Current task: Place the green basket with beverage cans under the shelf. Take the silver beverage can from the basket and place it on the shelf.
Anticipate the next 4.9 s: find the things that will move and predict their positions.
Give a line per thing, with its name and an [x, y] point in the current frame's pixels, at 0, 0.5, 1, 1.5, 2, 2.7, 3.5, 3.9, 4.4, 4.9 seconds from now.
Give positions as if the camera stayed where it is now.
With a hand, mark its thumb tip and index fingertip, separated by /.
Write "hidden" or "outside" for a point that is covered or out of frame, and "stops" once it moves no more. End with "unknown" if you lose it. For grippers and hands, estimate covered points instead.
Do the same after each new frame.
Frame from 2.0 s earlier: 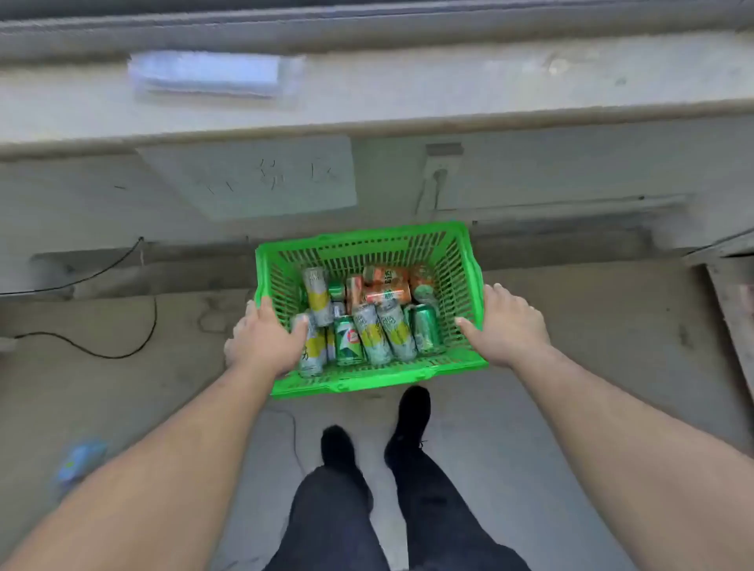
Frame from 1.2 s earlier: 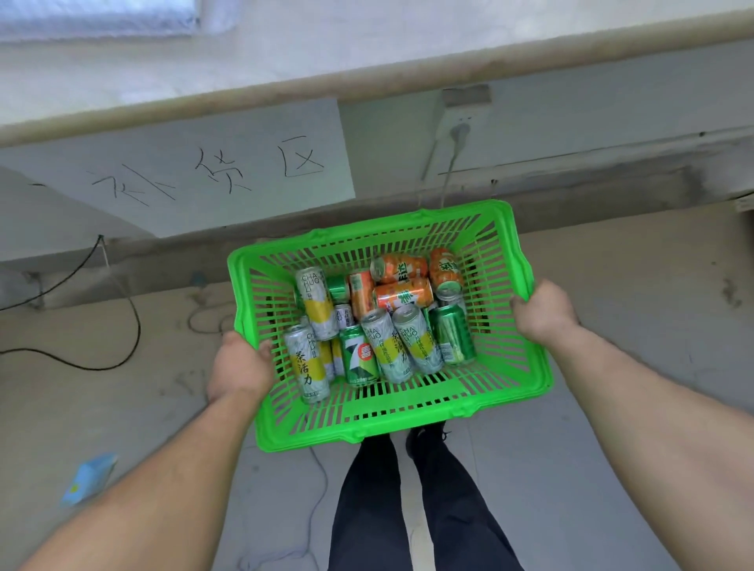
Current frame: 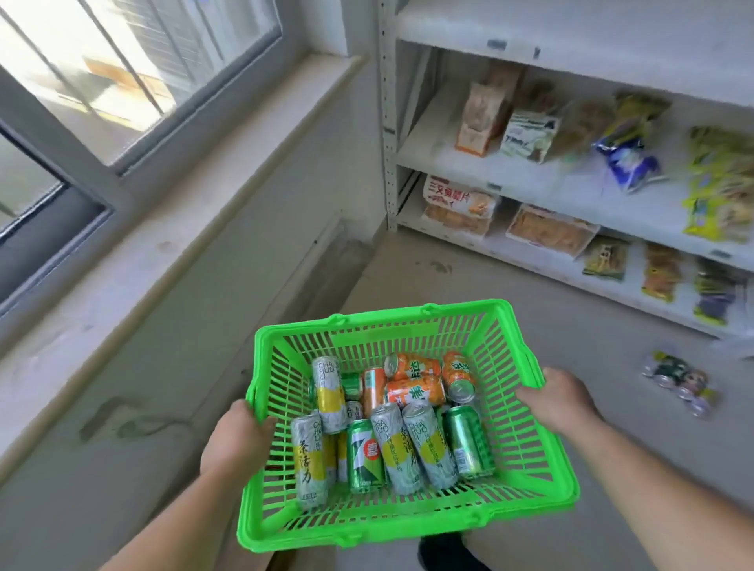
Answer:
green plastic basket: [398, 421] [441, 293] [436, 234] [434, 244] [425, 255] [417, 245] stops
silver and yellow can: [430, 445] [462, 315] [446, 249] [441, 252] [429, 261] [423, 256] [424, 260] [451, 197] [526, 75] outside
green 7-Up can: [468, 441] [495, 296] [469, 225] [457, 233] [440, 248] [436, 233] [436, 233] hidden hidden hidden
orange soda can: [415, 392] [456, 289] [449, 242] [445, 248] [434, 258] [430, 252] stops
orange soda can: [458, 377] [496, 289] [482, 250] [469, 256] [455, 265] [450, 259] stops
left hand: [274, 415]/[254, 422] [345, 267]/[331, 268] [367, 203]/[356, 200] [378, 222]/[373, 222] [377, 237]/[375, 236] [382, 232]/[374, 224] [418, 267]/[411, 257] [441, 206]/[431, 195] [522, 89]/[505, 76] [640, 6]/outside
right hand: [515, 393]/[528, 397] [546, 295]/[559, 300] [515, 250]/[523, 257] [492, 263]/[496, 266] [473, 274]/[474, 275] [465, 253]/[479, 251] [417, 261]/[425, 261] [450, 196]/[451, 198] [521, 57]/[516, 76] outside

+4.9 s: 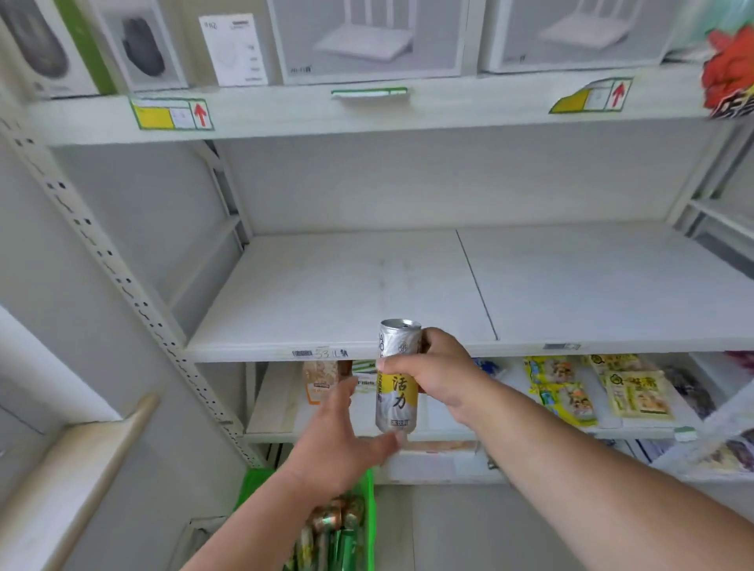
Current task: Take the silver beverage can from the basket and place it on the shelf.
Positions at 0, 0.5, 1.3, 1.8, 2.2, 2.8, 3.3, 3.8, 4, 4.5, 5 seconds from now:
silver and yellow can: [398, 377] [416, 298] [405, 241] [404, 239] [403, 228] stops
left hand: [405, 431]/[358, 371] [408, 341]/[371, 302] [409, 262]/[382, 242] [409, 262]/[382, 242] [408, 248]/[383, 228] [395, 269]/[366, 246] [296, 367]/[264, 339] [297, 511]/[259, 498] [300, 519]/[268, 502] [305, 545]/[287, 527] [329, 557]/[314, 539]
right hand: [377, 368]/[394, 351] [400, 296]/[416, 282] [396, 241]/[405, 231] [398, 250]/[409, 240] [398, 237]/[404, 232] [399, 246]/[419, 238] [311, 360]/[324, 341] [347, 467]/[363, 452] [349, 478]/[368, 467] [319, 530]/[336, 528] [335, 552]/[345, 556]

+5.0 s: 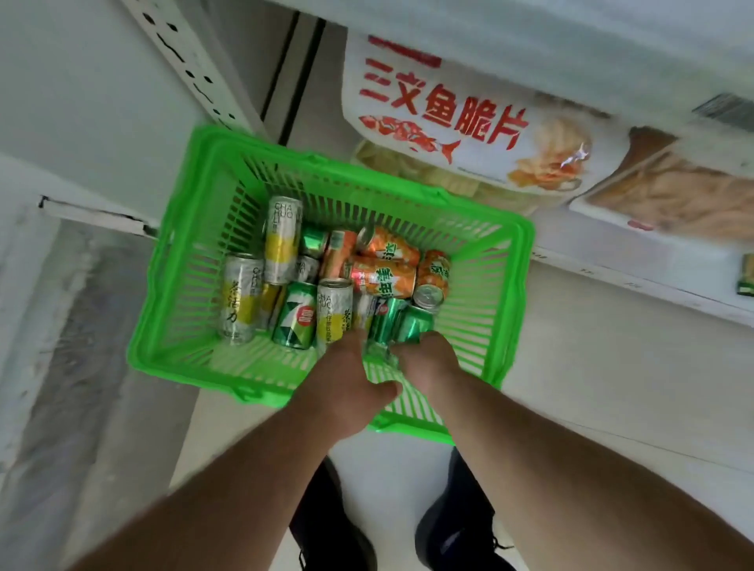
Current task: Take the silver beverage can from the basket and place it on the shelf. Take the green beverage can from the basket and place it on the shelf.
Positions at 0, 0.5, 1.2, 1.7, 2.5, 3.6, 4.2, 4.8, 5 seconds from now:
right hand: [395, 346]/[410, 353] [376, 338]/[412, 341] unknown

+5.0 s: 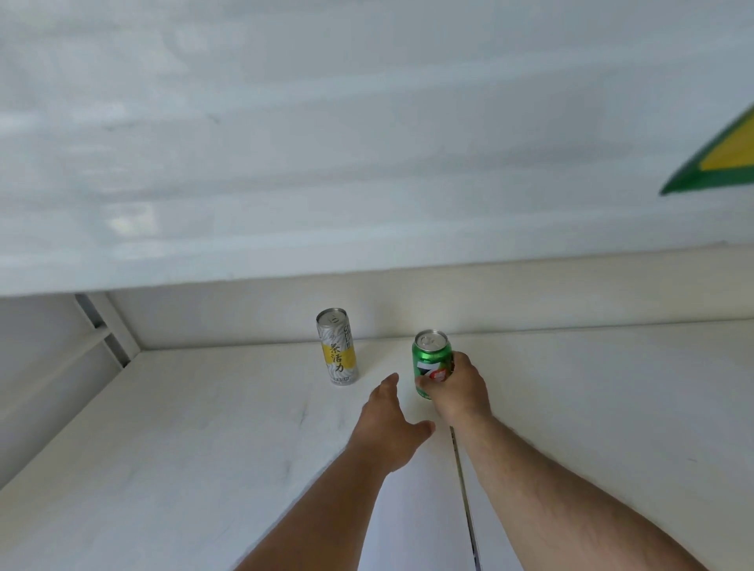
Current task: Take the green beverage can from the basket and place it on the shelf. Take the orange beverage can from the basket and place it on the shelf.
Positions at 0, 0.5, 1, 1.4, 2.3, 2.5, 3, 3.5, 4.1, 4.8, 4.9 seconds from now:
left hand: [431, 419]/[391, 367] [426, 450]/[381, 390] outside/[208, 570] outside outside outside outside outside outside unknown
right hand: [417, 377]/[439, 363] [428, 397]/[462, 371] outside/[371, 495] outside outside outside outside outside outside unknown

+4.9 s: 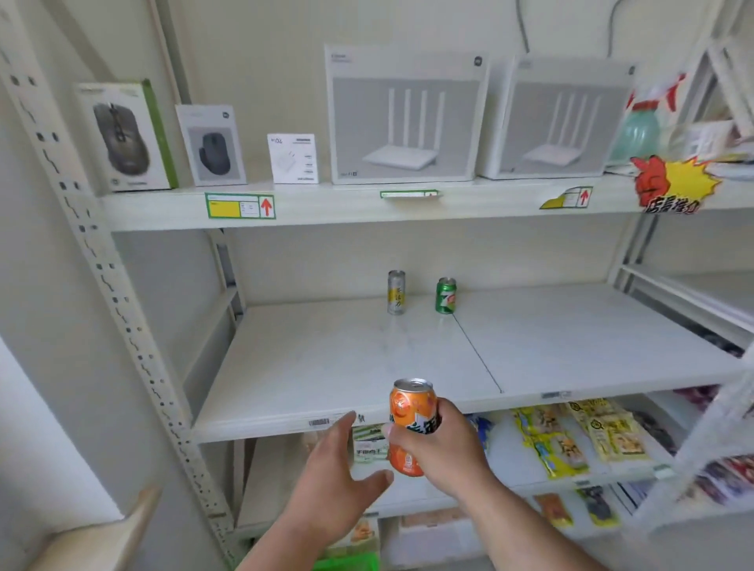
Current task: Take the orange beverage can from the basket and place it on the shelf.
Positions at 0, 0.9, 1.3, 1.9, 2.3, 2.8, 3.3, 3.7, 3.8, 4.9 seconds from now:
orange soda can: [412, 427] [579, 370] [563, 340] [527, 326] [514, 321] [512, 318] [511, 319] [503, 307] [501, 303] [493, 292]
left hand: [391, 468]/[350, 403] [577, 401]/[526, 351] [554, 367]/[512, 330] [523, 345]/[490, 317] [519, 334]/[490, 309] [513, 337]/[485, 313] [519, 342]/[492, 317] [512, 328]/[488, 305] [510, 323]/[485, 301] [509, 321]/[483, 299]
right hand: [386, 430]/[408, 417] [563, 366]/[573, 363] [545, 336]/[560, 334] [510, 323]/[527, 320] [499, 321]/[517, 315] [497, 321]/[515, 314] [504, 329]/[517, 323] [495, 317]/[508, 312] [494, 313]/[506, 309] [499, 309]/[513, 301]

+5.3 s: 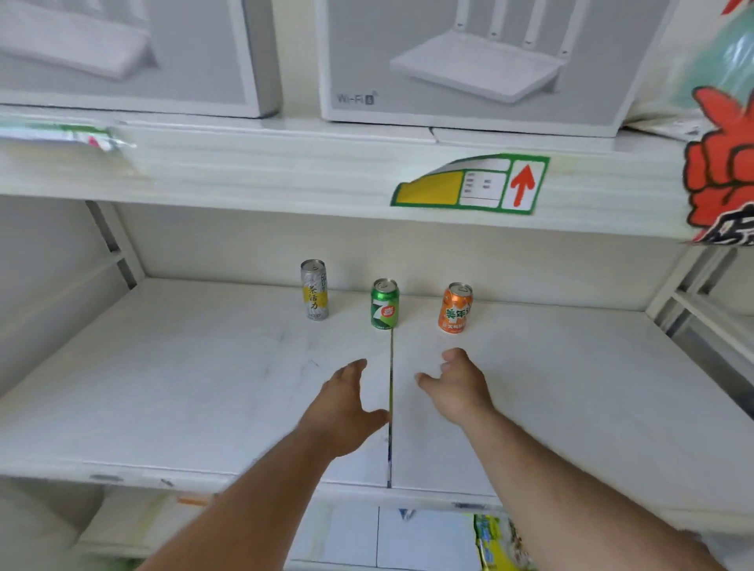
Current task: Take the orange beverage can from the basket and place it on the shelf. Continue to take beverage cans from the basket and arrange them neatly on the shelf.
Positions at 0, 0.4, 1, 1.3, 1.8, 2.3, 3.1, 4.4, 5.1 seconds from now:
left hand: [388, 406]/[361, 354] [293, 467]/[261, 402] outside/[113, 568] outside outside outside outside outside outside
right hand: [415, 372]/[444, 354] [326, 422]/[357, 389] outside/[258, 510] outside outside outside outside outside outside

